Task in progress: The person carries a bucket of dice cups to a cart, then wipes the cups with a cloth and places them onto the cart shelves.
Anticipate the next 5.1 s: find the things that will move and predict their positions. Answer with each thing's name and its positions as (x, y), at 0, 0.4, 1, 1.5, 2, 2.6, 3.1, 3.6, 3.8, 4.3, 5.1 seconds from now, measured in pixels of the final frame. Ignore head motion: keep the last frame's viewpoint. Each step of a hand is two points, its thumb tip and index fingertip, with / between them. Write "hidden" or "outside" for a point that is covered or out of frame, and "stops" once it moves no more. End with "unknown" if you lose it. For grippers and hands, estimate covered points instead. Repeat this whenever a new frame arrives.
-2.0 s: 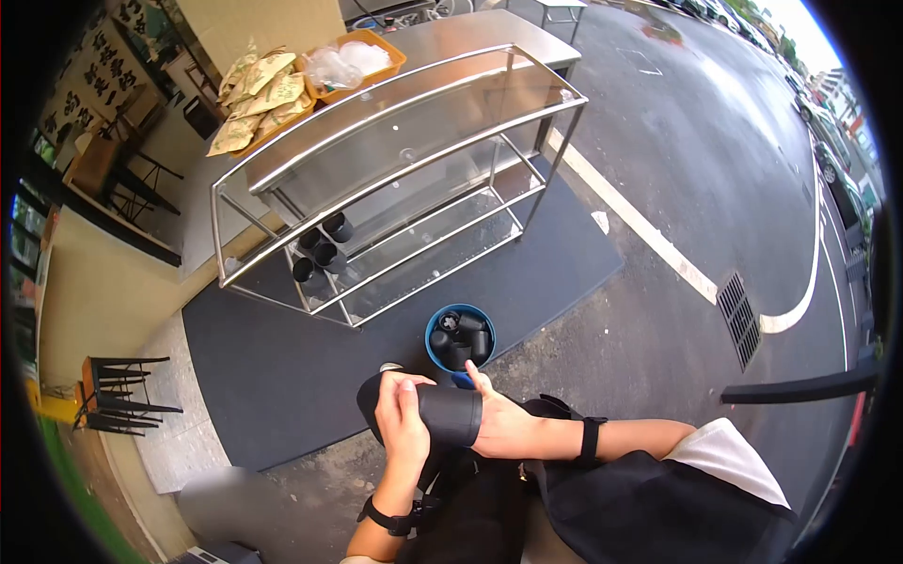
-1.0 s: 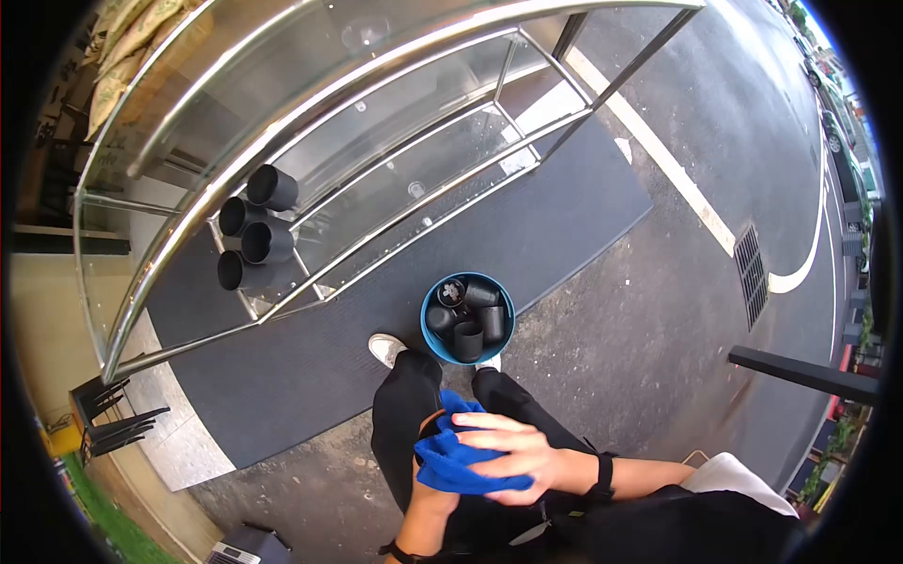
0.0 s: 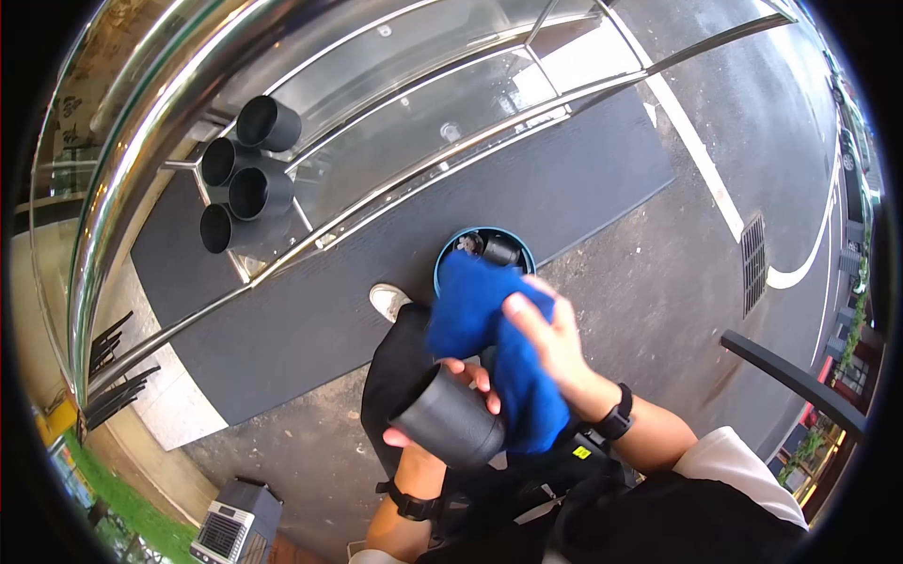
blue cloth: (497, 338) (510, 371) (650, 336) (650, 343) (512, 409) (501, 427) (531, 435) (551, 350) (542, 355) (517, 355) (460, 328)
black dice cup: (449, 419) (458, 377) (450, 390) (499, 381) (515, 428) (533, 479) (509, 389) (320, 190) (313, 172) stops
black dice cup: (260, 193) (260, 193) (260, 193) (260, 193) (260, 193) (260, 193) (260, 193) (260, 193) (260, 193) (261, 198) (283, 213)
left hand: (375, 447)/(455, 366) (436, 394)/(456, 333) (384, 385)/(445, 351) (458, 394)/(468, 340) (521, 421)/(504, 376) (482, 453)/(471, 394) (551, 405)/(457, 381) (355, 198)/(301, 197) (347, 175)/(280, 191) (271, 226)/(261, 208) (304, 226)/(251, 236)
right hand: (508, 301)/(499, 285) (522, 448)/(508, 402) (705, 333)/(663, 311) (698, 334)/(697, 318) (514, 462)/(494, 449) (598, 452)/(530, 422) (552, 361)/(526, 356) (586, 327)/(563, 323) (575, 329)/(554, 328) (542, 322)/(529, 327) (483, 308)/(487, 312)

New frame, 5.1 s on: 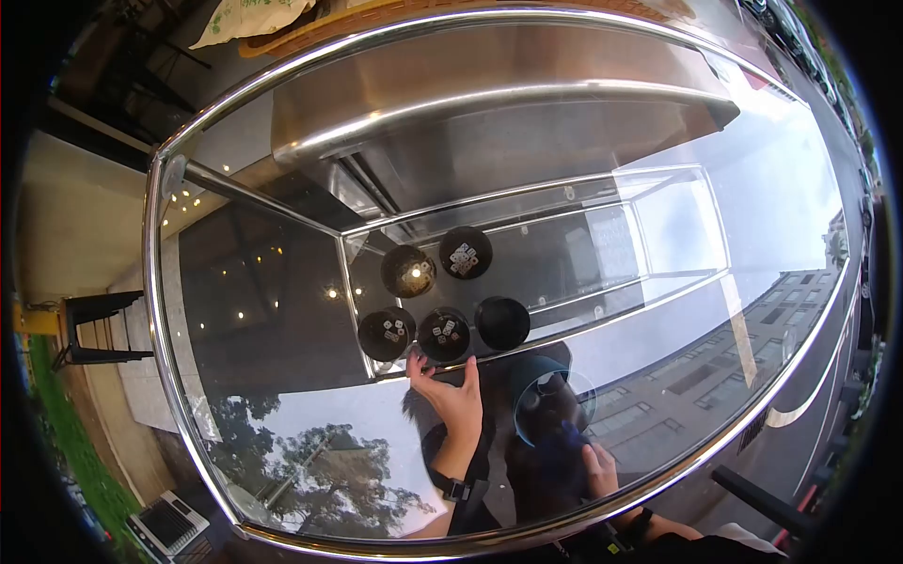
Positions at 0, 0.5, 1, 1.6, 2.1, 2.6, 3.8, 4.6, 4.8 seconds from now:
blue cloth: (559, 458) (566, 461) (580, 486) (586, 496) (587, 493) (585, 483) (596, 504) (612, 500) (616, 500)
black dice cup: (443, 336) (438, 363) (467, 344) (472, 328) (472, 333) (496, 444) (549, 397) (667, 342) (671, 300)
left hand: (472, 361)/(415, 353) (471, 370)/(411, 356) (473, 370)/(450, 329) (467, 360)/(494, 312) (468, 363)/(490, 316) (512, 444)/(481, 421) (550, 412)/(543, 387) (667, 361)/(664, 327) (673, 323)/(666, 288)
right hand: (583, 448)/(579, 448) (589, 461)/(579, 455) (600, 469)/(588, 471) (606, 467)/(594, 470) (608, 465)/(596, 468) (605, 476)/(594, 479) (611, 501)/(601, 503) (627, 497)/(619, 498) (633, 498)/(623, 498)

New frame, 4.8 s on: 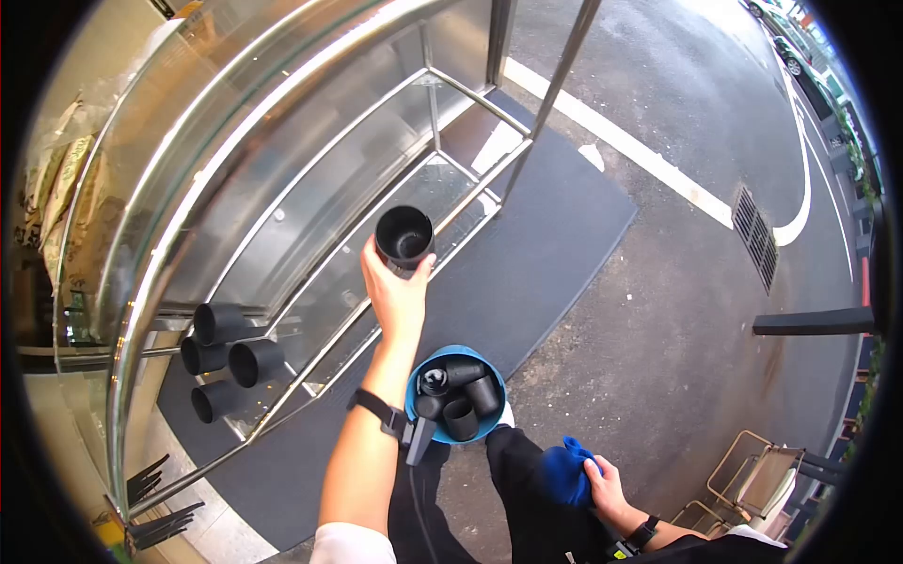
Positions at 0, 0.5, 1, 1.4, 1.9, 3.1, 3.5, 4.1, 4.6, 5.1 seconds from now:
blue cloth: (566, 472) (573, 476) (572, 473) (545, 446) (543, 457) hidden hidden hidden hidden (745, 512)
black dice cup: (404, 237) (421, 205) stops
black dice cup: (460, 417) (460, 417) (464, 420) (469, 439) (470, 484) outside hidden hidden hidden hidden
left hand: (431, 257)/(377, 232) (428, 341)/(436, 341) (473, 436)/(467, 433) (470, 454)/(438, 417) (498, 504)/(412, 465) outside unknown
right hand: (587, 462)/(579, 465) (592, 465)/(582, 469) (590, 464)/(582, 468) (577, 441)/(563, 433) (581, 462)/(565, 444) unknown

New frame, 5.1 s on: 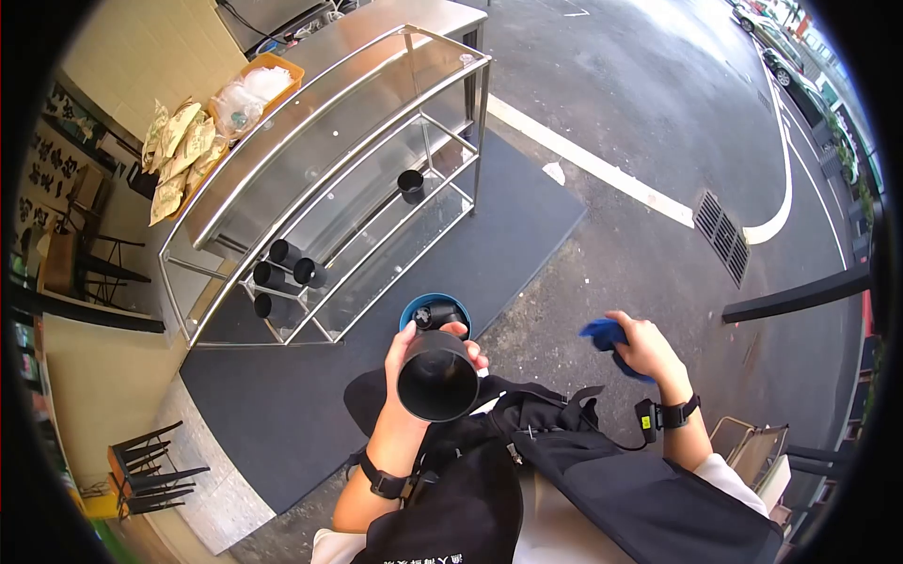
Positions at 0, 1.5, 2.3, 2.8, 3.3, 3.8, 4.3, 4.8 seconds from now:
blue cloth: (612, 343) (432, 384) (464, 440) (481, 340) (462, 395) (486, 370) (487, 432) (489, 433)
black dice cup: (437, 378) (445, 420) (456, 396) (451, 378) (444, 398) (446, 394) (447, 404) (459, 411)
left hand: (408, 318)/(463, 323) (453, 372)/(458, 351) (459, 384)/(421, 373) (485, 397)/(442, 342) (474, 427)/(450, 371) (472, 424)/(440, 359) (459, 443)/(460, 375) (463, 457)/(470, 388)
right hand: (621, 343)/(610, 317) (471, 411)/(433, 362) (467, 324)/(440, 343) (534, 298)/(490, 298) (493, 412)/(462, 404) (478, 328)/(478, 307) (506, 432)/(483, 427) (504, 446)/(482, 441)

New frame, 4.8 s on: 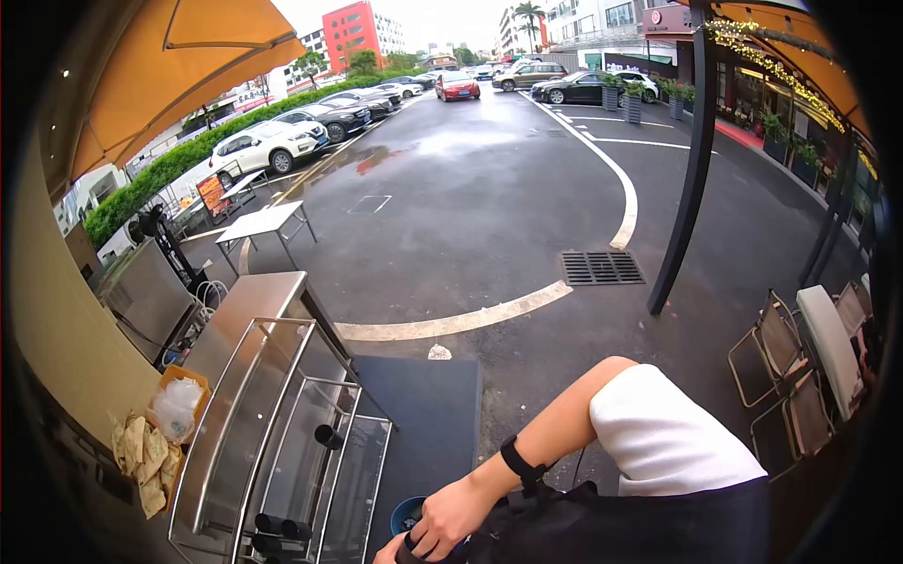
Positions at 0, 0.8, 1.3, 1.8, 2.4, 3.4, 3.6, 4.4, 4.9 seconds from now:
blue cloth: (435, 550) (400, 525) (384, 508) (328, 552) (353, 527) (367, 549) (399, 558) (398, 520) (425, 515)
black dice cup: (415, 550) (380, 541) (326, 553) outside outside hidden hidden (354, 509) (309, 506)
left hand: outside/(415, 534) (383, 549)/(367, 523) (351, 553)/(301, 547) outside/(348, 549) outside/(325, 558) (401, 549)/(360, 534) (417, 554)/(375, 528) (370, 506)/(351, 515) (322, 504)/(304, 514)
right hand: (456, 553)/(432, 556) (389, 540)/(388, 545) (397, 485)/(384, 481) (374, 554)/(323, 535) (383, 484)/(345, 494) (411, 544)/(372, 545) (432, 552)/(408, 550) (398, 518)/(393, 516) (431, 514)/(427, 512)

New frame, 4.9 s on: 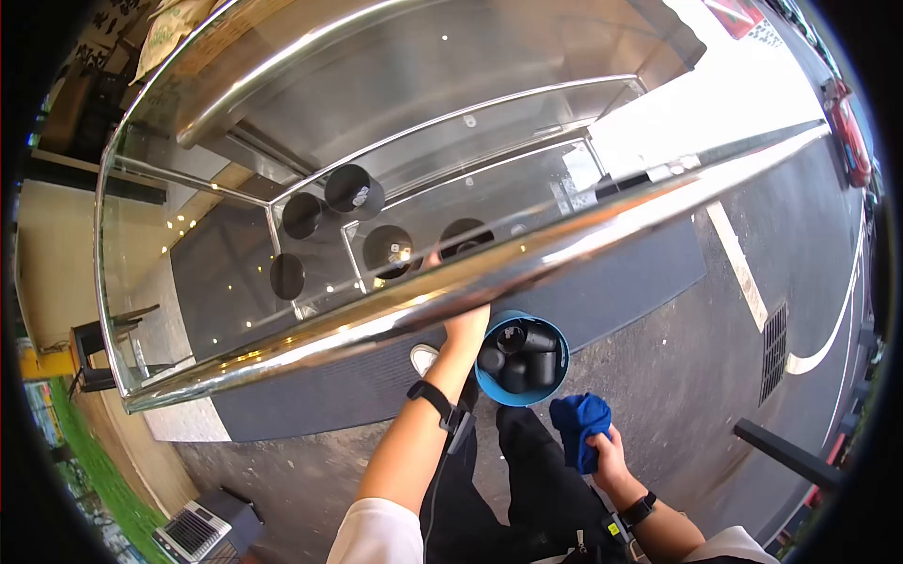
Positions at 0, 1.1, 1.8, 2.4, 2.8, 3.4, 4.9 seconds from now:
blue cloth: (580, 427) (552, 464) (554, 444) (472, 452) (495, 480) (506, 502) (510, 532)
black dice cup: (467, 243) (449, 225) stops
black dice cup: (288, 276) (305, 289) (297, 353) (430, 437) (473, 524) outside (466, 533)
left hand: (493, 263)/(441, 243) (286, 302)/(282, 273) (282, 346)/(304, 292) (487, 462)/(408, 402) (509, 560)/(433, 490) outside/(465, 542) (480, 563)/(483, 497)
right hand: (588, 441)/(585, 427) (548, 444)/(545, 428) (550, 445)/(547, 429) (464, 496)/(475, 436) (508, 495)/(481, 473) (524, 507)/(493, 486) (527, 559)/(529, 547)

